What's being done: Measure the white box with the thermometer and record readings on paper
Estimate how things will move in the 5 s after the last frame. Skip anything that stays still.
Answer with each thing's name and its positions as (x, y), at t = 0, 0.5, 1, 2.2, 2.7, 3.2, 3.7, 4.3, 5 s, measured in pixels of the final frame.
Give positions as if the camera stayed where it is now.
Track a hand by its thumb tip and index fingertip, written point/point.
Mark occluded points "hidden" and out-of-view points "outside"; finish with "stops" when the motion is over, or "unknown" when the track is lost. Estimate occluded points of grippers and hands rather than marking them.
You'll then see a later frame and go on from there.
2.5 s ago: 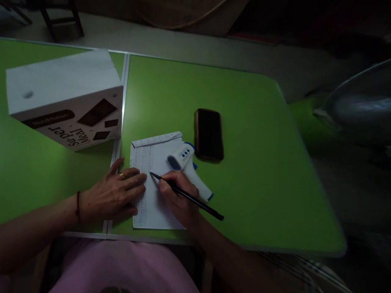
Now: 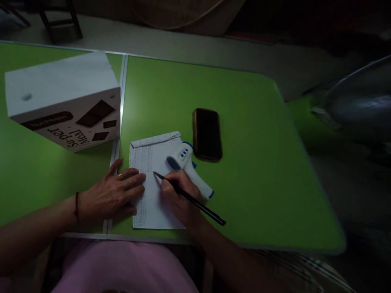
black pen: (189, 199) (161, 194) (150, 240) stops
white and blue infrared thermometer: (189, 168) (189, 168) (182, 166) (207, 184) (159, 193) (156, 193) (153, 196) (192, 193) (178, 169)
white Su-per Meal box: (67, 101) (67, 101) (70, 107) (126, 177) (124, 176) (124, 176) (123, 177) (125, 177) (122, 174)
left hand: (137, 209)/(142, 193) (138, 207)/(139, 193) (77, 140)/(63, 112) (108, 194)/(111, 166) (107, 195)/(110, 167) (107, 194)/(110, 168) (108, 195)/(110, 168) (108, 193)/(109, 165) (101, 189)/(103, 162)
right hand: (165, 179)/(164, 182) (164, 182)/(149, 173) (174, 172)/(180, 161) (196, 186)/(177, 181) (147, 185)/(149, 198) (145, 184)/(150, 199) (143, 186)/(142, 194) (195, 190)/(169, 180) (167, 172)/(183, 163)

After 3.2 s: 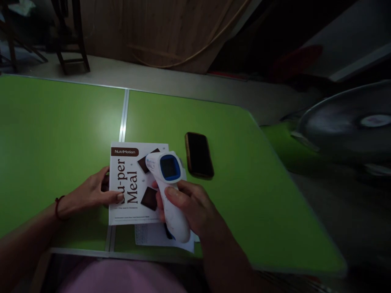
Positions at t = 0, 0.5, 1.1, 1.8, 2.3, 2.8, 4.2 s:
black pen: (167, 231) (167, 231) (167, 231) (167, 231) (173, 203) (181, 198) (189, 198)
white and blue infrared thermometer: (170, 191) (169, 193) (198, 193) (183, 181) (190, 178) stops
white Su-per Meal box: (140, 182) (140, 183) (141, 183) (139, 180) (96, 127) (100, 122) (100, 122)
left hand: (126, 198)/(125, 177) (127, 198)/(125, 177) (126, 196)/(124, 175) (121, 192)/(119, 171) (97, 156)/(80, 132) (104, 163)/(68, 133) (147, 230)/(151, 207)
right hand: (160, 187)/(163, 201) (158, 188)/(156, 198) (199, 193)/(177, 188) (173, 184)/(186, 177) (165, 193)/(164, 195) (164, 198)/(162, 187) (164, 191)/(164, 194)

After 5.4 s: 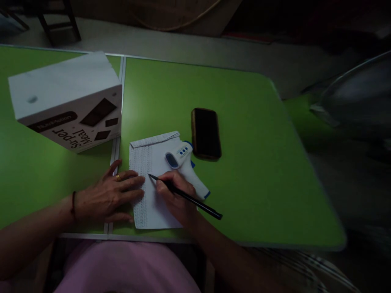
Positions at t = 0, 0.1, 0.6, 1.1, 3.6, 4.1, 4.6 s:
black pen: (185, 196) (186, 196) (186, 197) (189, 197) (168, 195) stops
left hand: (139, 221)/(143, 197) (139, 220)/(143, 197) (138, 220)/(143, 197) (139, 221)/(144, 197) (129, 222)/(138, 189) (130, 225)/(137, 190) (128, 225)/(138, 192)

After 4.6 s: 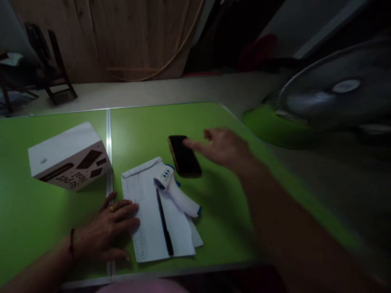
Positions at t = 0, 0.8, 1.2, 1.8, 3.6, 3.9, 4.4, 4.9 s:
right hand: (182, 147)/(198, 144) (175, 161)/(190, 155) (176, 161)/(192, 156) (176, 162)/(192, 155) (200, 147)/(190, 146) (197, 151)/(192, 157) (194, 152)/(188, 157) (188, 153)/(182, 156)

